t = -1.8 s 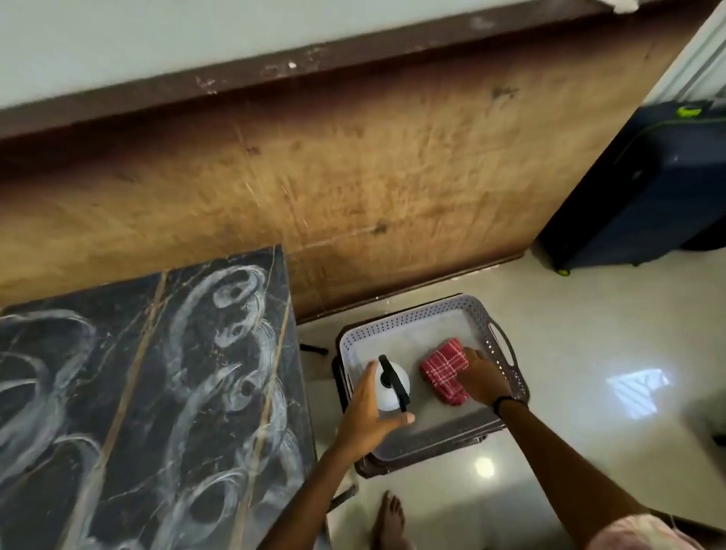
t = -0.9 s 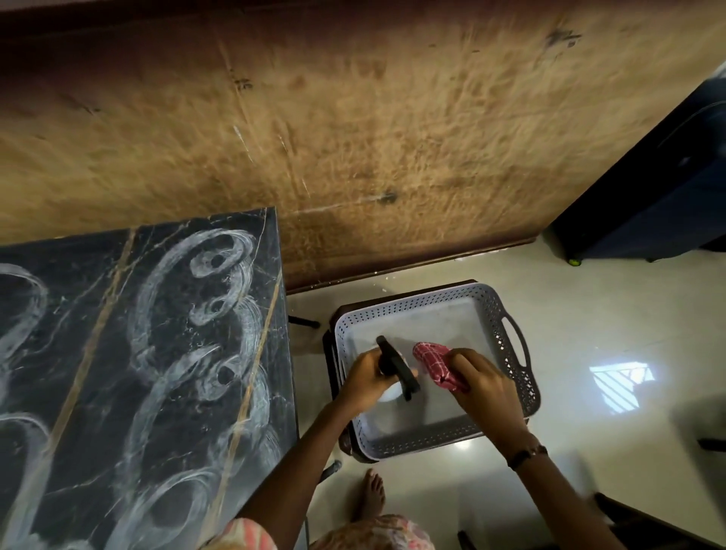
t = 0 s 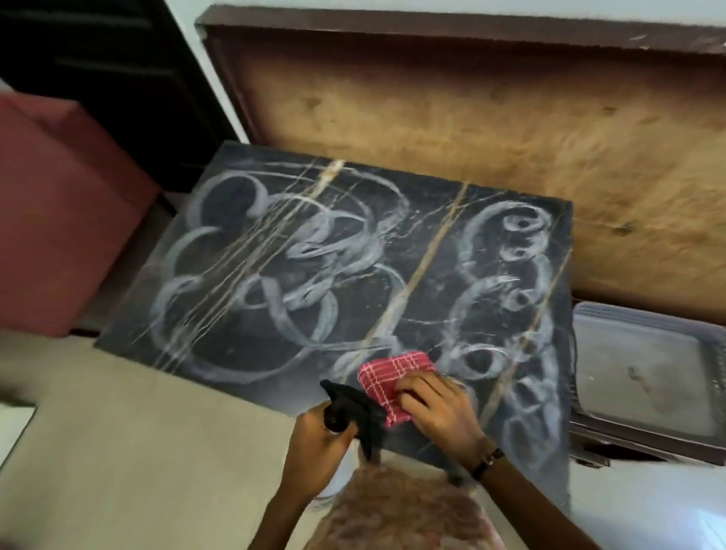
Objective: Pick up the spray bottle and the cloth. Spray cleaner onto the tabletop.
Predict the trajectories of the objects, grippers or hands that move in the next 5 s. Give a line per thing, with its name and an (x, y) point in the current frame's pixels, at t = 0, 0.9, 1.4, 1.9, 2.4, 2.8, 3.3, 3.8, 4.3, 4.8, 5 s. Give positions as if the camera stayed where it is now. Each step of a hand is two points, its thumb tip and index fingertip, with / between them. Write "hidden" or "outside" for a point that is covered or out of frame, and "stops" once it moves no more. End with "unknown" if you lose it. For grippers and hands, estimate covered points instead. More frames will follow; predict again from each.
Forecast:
white spray bottle with black trigger: (341, 445) (165, 511) outside (191, 490) (113, 390) (76, 357) (129, 367) (135, 378) (116, 381) (97, 385) (93, 387)
red checked cloth: (395, 383) (324, 357) (313, 373) (329, 345) (242, 267) (234, 288) (234, 296) (227, 304) (219, 302) (222, 317) (216, 316)
left hand: (361, 417)/(350, 435) (175, 431)/(204, 416) (176, 511)/(224, 428) (246, 426)/(257, 403) (159, 336)/(168, 328) (127, 307)/(133, 306) (189, 329)/(188, 326) (197, 351)/(189, 351) (185, 348)/(174, 352) (180, 366)/(158, 367) (173, 355)/(154, 356)
right hand: (399, 402)/(402, 400) (336, 359)/(335, 360) (323, 363)/(336, 365) (345, 341)/(340, 347) (243, 269)/(251, 250) (211, 274)/(247, 264) (225, 300)/(241, 264) (224, 295)/(234, 279) (221, 313)/(216, 286) (201, 329)/(212, 337) (210, 325)/(201, 325)

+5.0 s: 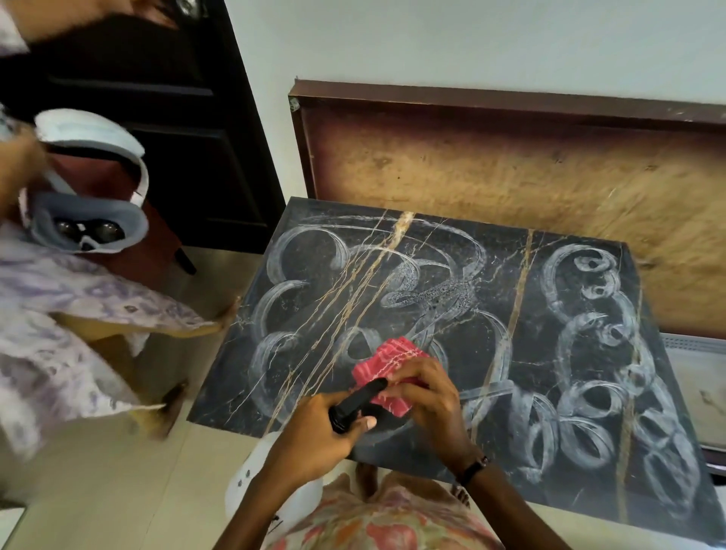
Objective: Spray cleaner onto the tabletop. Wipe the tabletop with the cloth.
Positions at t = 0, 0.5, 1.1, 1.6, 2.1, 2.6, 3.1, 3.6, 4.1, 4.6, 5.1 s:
white spray bottle with black trigger: (304, 463) (326, 456) (330, 452) (303, 463) (262, 510) (156, 468) (104, 415) (106, 403) (110, 393) (127, 380) (159, 351)
red checked cloth: (390, 372) (422, 389) (420, 402) (394, 399) (365, 432) (286, 385) (271, 403) (219, 409) (219, 384) (266, 357) (287, 363)
left hand: (374, 418)/(367, 421) (404, 432)/(383, 439) (409, 445)/(396, 444) (374, 433)/(366, 431) (313, 448)/(313, 444) (196, 407)/(197, 406) (152, 370)/(152, 365) (153, 361)/(153, 357) (156, 353)/(157, 349) (171, 342)/(172, 338) (198, 313)/(200, 314)
right hand: (389, 382)/(383, 383) (435, 368)/(417, 366) (420, 417)/(426, 389) (389, 415)/(383, 409) (373, 428)/(373, 416) (285, 413)/(282, 382) (259, 417)/(277, 383) (205, 429)/(218, 394) (201, 397)/(215, 369) (249, 363)/(270, 341) (278, 374)/(290, 345)

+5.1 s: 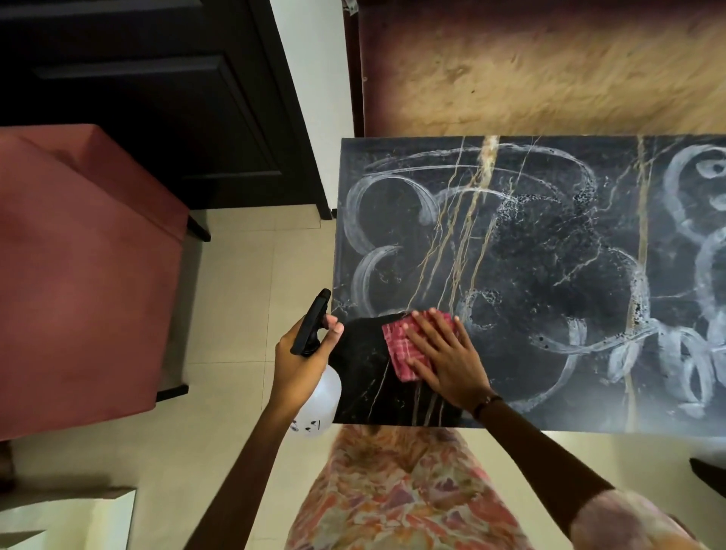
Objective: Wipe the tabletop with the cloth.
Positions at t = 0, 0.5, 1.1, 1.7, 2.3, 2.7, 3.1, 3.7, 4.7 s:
white spray bottle with black trigger: (313, 376) (328, 346) (328, 335) (335, 318) (342, 283) (338, 260) (340, 242) (338, 223) (330, 228)
red checked cloth: (416, 345) (402, 345) (388, 311) (389, 283) (386, 254) (373, 201) (398, 192) (406, 168) (368, 180)
left hand: (339, 323)/(337, 322) (350, 299)/(349, 295) (348, 291)/(347, 285) (354, 274)/(351, 269) (362, 242)/(361, 238) (358, 224)/(356, 219) (360, 205)/(358, 202) (357, 186)/(355, 184) (350, 193)/(348, 191)
right hand: (412, 359)/(411, 323) (402, 363)/(393, 329) (388, 328)/(379, 298) (388, 298)/(379, 270) (383, 266)/(378, 241) (362, 207)/(365, 188) (390, 199)/(391, 180) (399, 171)/(401, 154) (363, 188)/(363, 168)

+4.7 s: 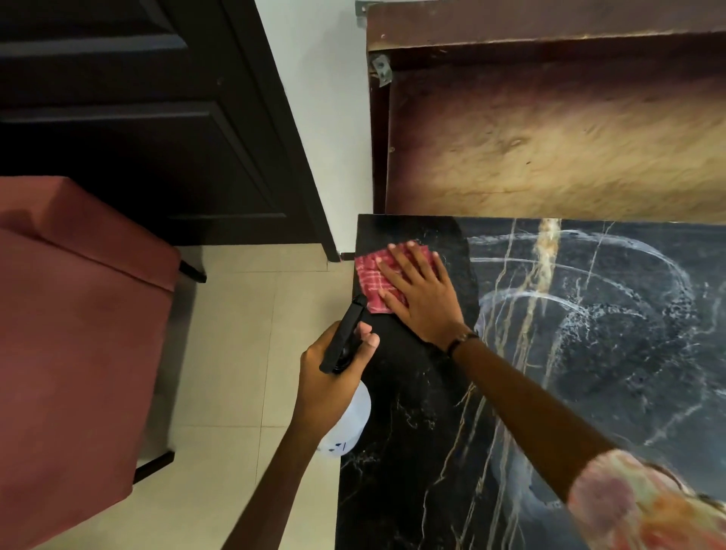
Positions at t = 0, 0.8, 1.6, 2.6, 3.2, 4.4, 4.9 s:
white spray bottle with black trigger: (343, 391) (426, 405) (500, 414) (521, 481) (506, 518) outside outside
red checked cloth: (391, 278) (539, 262) (558, 233) (609, 319) (577, 343) (601, 429) (564, 484)
left hand: (373, 338)/(370, 329) (456, 346)/(451, 336) (518, 357)/(515, 346) (543, 415)/(532, 401) (529, 450)/(520, 432) (510, 532)/(507, 517) outside
right hand: (386, 292)/(385, 260) (529, 272)/(530, 247) (547, 240)/(546, 210) (609, 329)/(596, 297) (577, 356)/(564, 318) (602, 448)/(588, 401) (568, 509)/(549, 455)

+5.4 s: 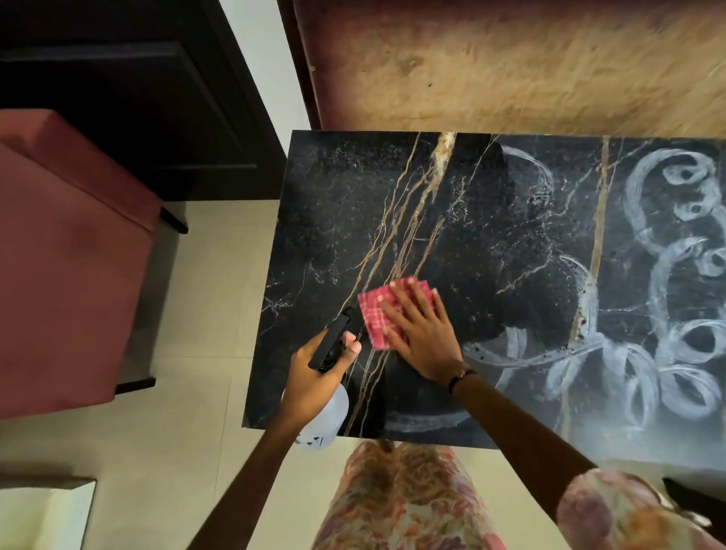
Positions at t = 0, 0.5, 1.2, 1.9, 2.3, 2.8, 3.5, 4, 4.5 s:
white spray bottle with black trigger: (320, 392) (315, 410) (320, 462) (323, 485) (350, 496) (407, 502) (480, 505) (520, 501) (516, 438)
red checked cloth: (394, 313) (409, 310) (375, 368) (392, 415) (445, 367) (509, 382) (533, 387) (592, 373) (600, 326)
left hand: (356, 346)/(357, 340) (352, 367)/(352, 360) (361, 409)/(359, 405) (358, 430)/(359, 424) (388, 441)/(384, 430) (444, 447)/(440, 439) (520, 451)/(513, 444) (554, 444)/(557, 446) (549, 387)/(550, 384)
right hand: (387, 328)/(387, 297) (398, 319)/(402, 291) (369, 388)/(366, 354) (388, 442)/(381, 403) (437, 383)/(437, 347) (504, 399)/(501, 360) (528, 405)/(525, 367) (585, 388)/(581, 352) (593, 337)/(591, 303)

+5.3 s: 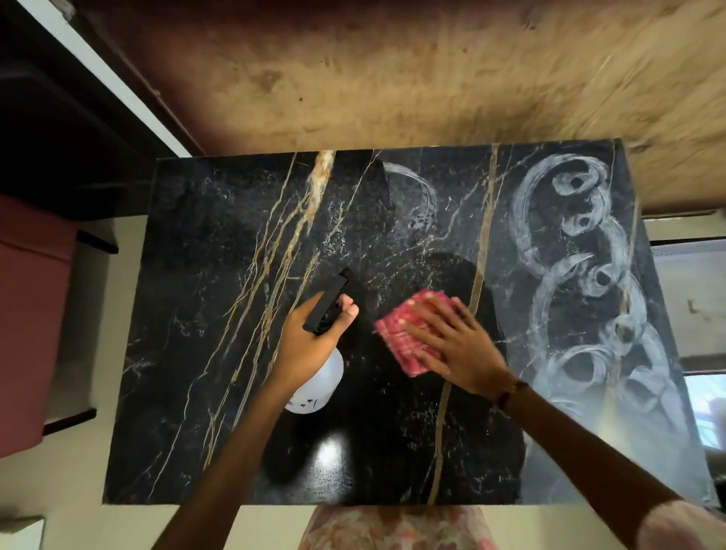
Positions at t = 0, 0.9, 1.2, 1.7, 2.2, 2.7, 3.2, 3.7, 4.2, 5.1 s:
white spray bottle with black trigger: (316, 355) (314, 261) (308, 249) (305, 246) (352, 247) (421, 251) (462, 274) (485, 322) (496, 369) (489, 479)
red checked cloth: (415, 331) (386, 190) (428, 184) (433, 191) (468, 198) (488, 207) (508, 227) (514, 271) (514, 308) (531, 349)
left hand: (354, 309)/(354, 307) (351, 214)/(350, 217) (343, 203)/(341, 205) (340, 201)/(339, 202) (390, 204)/(387, 206) (457, 207)/(452, 208) (499, 230)/(493, 231) (520, 274)/(513, 275) (533, 318)/(525, 316) (530, 427)/(522, 419)
right hand: (415, 350)/(406, 317) (376, 198)/(378, 174) (423, 193)/(425, 169) (432, 200)/(432, 175) (469, 210)/(464, 184) (490, 219)/(481, 193) (510, 237)/(501, 209) (514, 285)/(502, 254) (512, 320)/(498, 287) (521, 363)/(521, 324)

